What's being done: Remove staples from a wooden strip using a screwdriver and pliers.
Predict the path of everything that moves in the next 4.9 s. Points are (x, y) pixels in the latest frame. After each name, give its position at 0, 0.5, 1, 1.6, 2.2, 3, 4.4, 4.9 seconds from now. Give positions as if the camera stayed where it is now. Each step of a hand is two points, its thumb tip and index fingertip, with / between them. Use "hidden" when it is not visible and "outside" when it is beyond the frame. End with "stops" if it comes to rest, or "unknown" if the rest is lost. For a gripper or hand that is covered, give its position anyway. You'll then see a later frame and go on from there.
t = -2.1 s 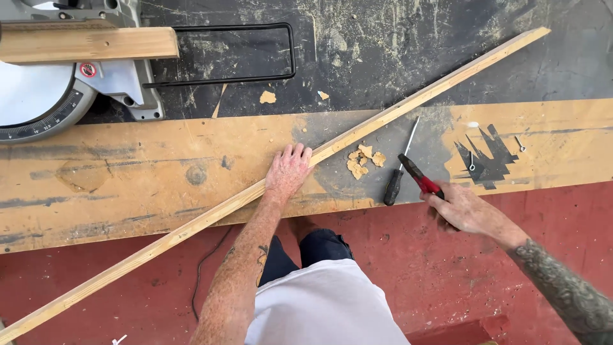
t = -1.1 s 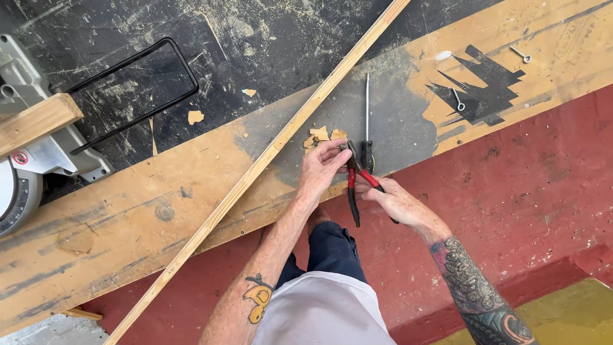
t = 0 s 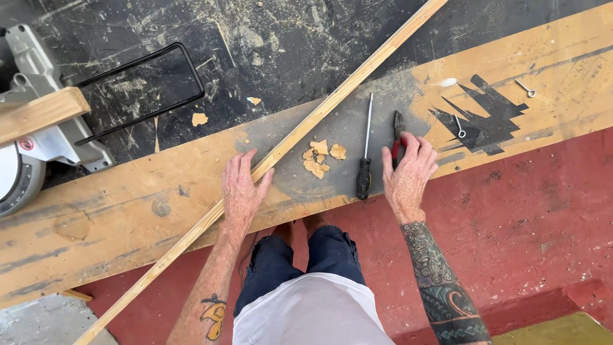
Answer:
long thin wooden strip: (220, 208) (200, 215) (202, 216) (204, 214) (208, 210) (208, 209) (204, 215) (205, 215)
black-handled flathead screwdriver: (366, 150) (315, 200) (281, 211) (280, 208) (277, 209) (282, 199) (281, 214) (279, 210)
left hand: (271, 170)/(256, 150) (269, 174)/(257, 160) (272, 172)/(257, 163) (274, 169)/(256, 167) (270, 171)/(258, 165) (269, 172)/(259, 166) (275, 180)/(255, 175) (276, 174)/(258, 171)
right hand: (386, 150)/(404, 133) (324, 230)/(318, 204) (285, 235)/(285, 210) (282, 232)/(281, 208) (277, 233)/(277, 206) (282, 220)/(286, 204) (284, 241)/(284, 218) (279, 232)/(280, 212)

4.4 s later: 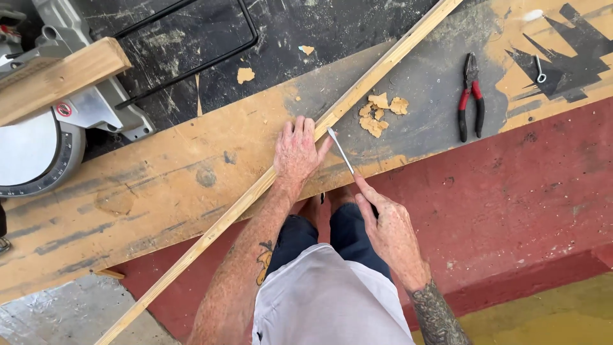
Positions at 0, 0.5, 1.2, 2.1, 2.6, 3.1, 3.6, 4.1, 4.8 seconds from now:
black-handled flathead screwdriver: (352, 172) (354, 167) (346, 150) (352, 166) (354, 170) (357, 165) (355, 167) (358, 165) (350, 163)
left hand: (333, 138)/(310, 135) (333, 131)/(311, 131) (326, 121)/(307, 123) (323, 126)/(301, 129) (322, 133)/(307, 125) stops
right hand: (360, 200)/(355, 177) (361, 189)/(355, 169) (354, 173)/(350, 153) (360, 196)/(355, 168) (363, 195)/(357, 171) (364, 186)/(356, 162) (363, 189)/(356, 166) (364, 183)/(357, 161) (356, 191)/(352, 166)

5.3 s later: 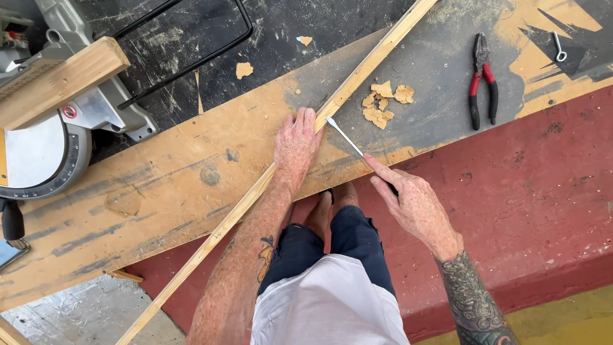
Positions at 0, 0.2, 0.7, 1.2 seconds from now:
right hand: (371, 178)/(360, 156) (379, 169)/(367, 147) (380, 171)/(368, 148) (362, 183)/(356, 159)

